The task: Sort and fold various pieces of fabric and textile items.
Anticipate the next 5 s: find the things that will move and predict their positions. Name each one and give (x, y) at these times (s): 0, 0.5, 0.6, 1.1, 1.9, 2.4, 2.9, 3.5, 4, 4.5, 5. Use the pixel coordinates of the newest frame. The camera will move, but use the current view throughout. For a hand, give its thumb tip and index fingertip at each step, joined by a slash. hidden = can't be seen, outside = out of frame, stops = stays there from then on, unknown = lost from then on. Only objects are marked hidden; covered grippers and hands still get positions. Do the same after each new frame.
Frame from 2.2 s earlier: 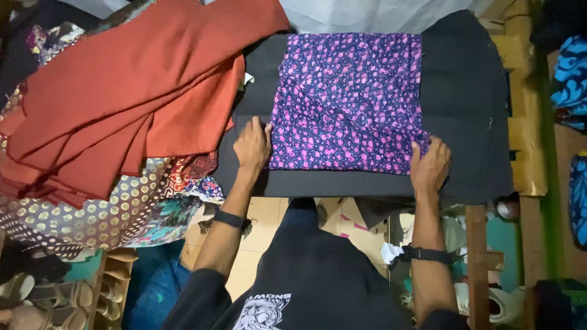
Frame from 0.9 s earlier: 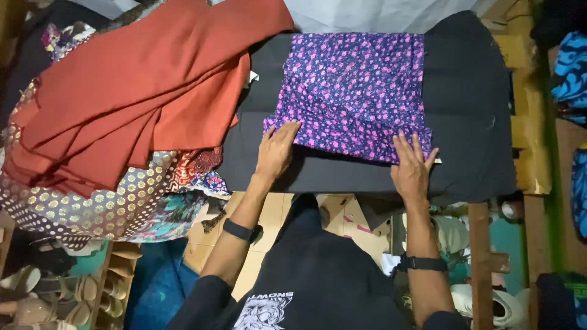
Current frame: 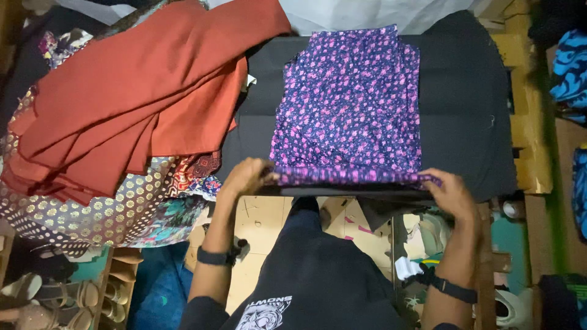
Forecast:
purple floral fabric: (349, 108) (347, 96) (348, 96) (352, 97) (354, 101) (343, 131) (347, 125) (347, 127) (348, 126) (346, 124) (347, 147)
left hand: (275, 177)/(275, 168) (267, 117)/(259, 120) (270, 118)/(261, 121) (302, 153)/(292, 139) (287, 160)/(300, 141) (271, 187)/(287, 176) (275, 142)/(268, 143) (281, 136)/(268, 130) (323, 174)/(325, 148) (288, 165)/(299, 147) (285, 173)/(287, 165)
right hand: (425, 183)/(419, 173) (422, 132)/(426, 131) (419, 131)/(427, 131) (389, 155)/(400, 135) (406, 168)/(399, 145) (409, 194)/(399, 181) (417, 146)/(431, 141) (406, 142)/(426, 127) (354, 172)/(363, 141) (397, 161)/(389, 145) (400, 173)/(401, 168)

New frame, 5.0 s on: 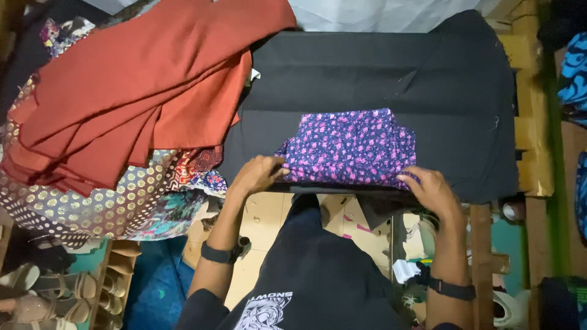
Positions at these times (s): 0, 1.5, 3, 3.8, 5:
purple floral fabric: (349, 149) (340, 152) (342, 150) (342, 147) (345, 172)
left hand: (284, 173)/(287, 165) (299, 169)/(309, 153) (280, 141)/(273, 118) (345, 141)/(329, 133) (330, 180)/(344, 165)
right hand: (400, 178)/(402, 173) (375, 173)/(373, 151) (378, 159)/(397, 137) (346, 174)/(346, 168) (366, 180)/(355, 165)

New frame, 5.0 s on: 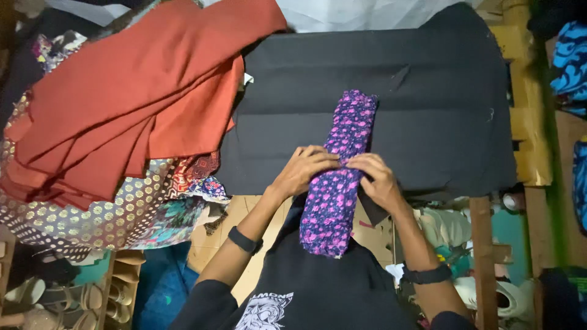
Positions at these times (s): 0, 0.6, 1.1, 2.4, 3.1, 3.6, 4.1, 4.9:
purple floral fabric: (340, 171) (348, 134) (350, 128) (430, 207) outside outside outside hidden
left hand: (327, 180)/(339, 164) (337, 162)/(327, 150) (327, 147)/(322, 134) (421, 239)/(453, 192) outside outside outside unknown
right hand: (362, 178)/(350, 164) (359, 163)/(366, 167) (356, 151)/(377, 138) (439, 229)/(450, 212) outside outside outside unknown

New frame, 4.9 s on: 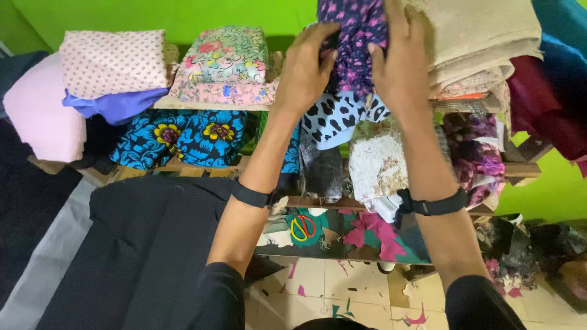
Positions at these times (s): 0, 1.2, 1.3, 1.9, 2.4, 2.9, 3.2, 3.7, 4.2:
purple floral fabric: (353, 44) (315, 90) (315, 90) hidden hidden hidden hidden hidden hidden
left hand: (335, 53)/(334, 24) (263, 200)/(257, 180) (252, 230)/(247, 210) outside outside outside outside outside outside
right hand: (373, 45)/outside (322, 214)/(331, 175) (304, 236)/(307, 202) outside/(177, 324) outside outside outside outside outside

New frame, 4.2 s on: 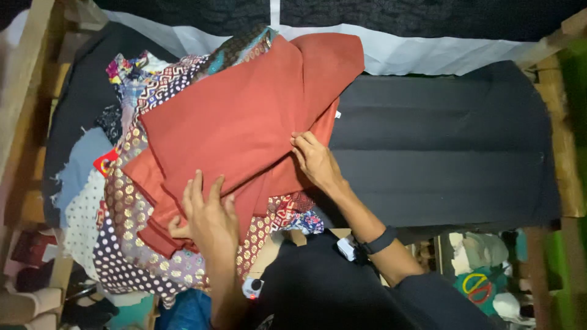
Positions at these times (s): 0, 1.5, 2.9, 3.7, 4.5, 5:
rust-red fabric: (243, 133) (314, 154) (378, 148) (392, 154) (392, 156) (398, 148)
left hand: (232, 200)/(220, 179) (301, 195)/(300, 184) (381, 164)/(348, 142) (368, 150)/(367, 145) (348, 162)/(341, 151) (354, 159)/(353, 146)
right hand: (294, 149)/(294, 141) (352, 190)/(367, 169) (465, 179)/(467, 167) (506, 191)/(518, 193) (442, 204)/(474, 200) (465, 194)/(460, 190)

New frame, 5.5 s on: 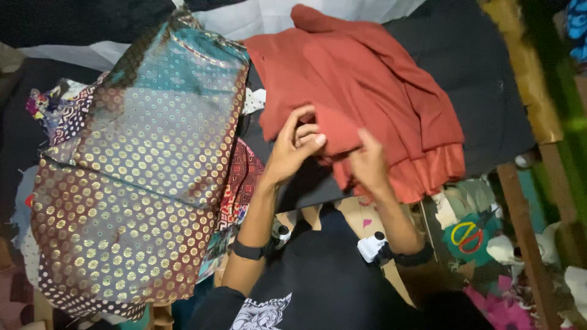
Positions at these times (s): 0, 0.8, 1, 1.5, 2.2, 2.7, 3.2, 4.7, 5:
rust-red fabric: (362, 105) (367, 104) (365, 102) (358, 103) (360, 109) (354, 111) (342, 110) (376, 138) (364, 131)
left hand: (322, 139)/(316, 111) (327, 134)/(310, 108) (320, 125)/(314, 118) (291, 125)/(284, 120) (311, 132)/(293, 115) (292, 130)/(289, 122) (346, 153)/(340, 127) (393, 133)/(399, 114) (406, 102)/(423, 97)
right hand: (356, 149)/(353, 131) (350, 164)/(377, 125) (379, 147)/(385, 140) (399, 158)/(410, 123) (459, 106)/(456, 116) (409, 140)/(437, 129) (412, 133)/(429, 133) (446, 175)/(448, 155) (441, 211)/(443, 196)

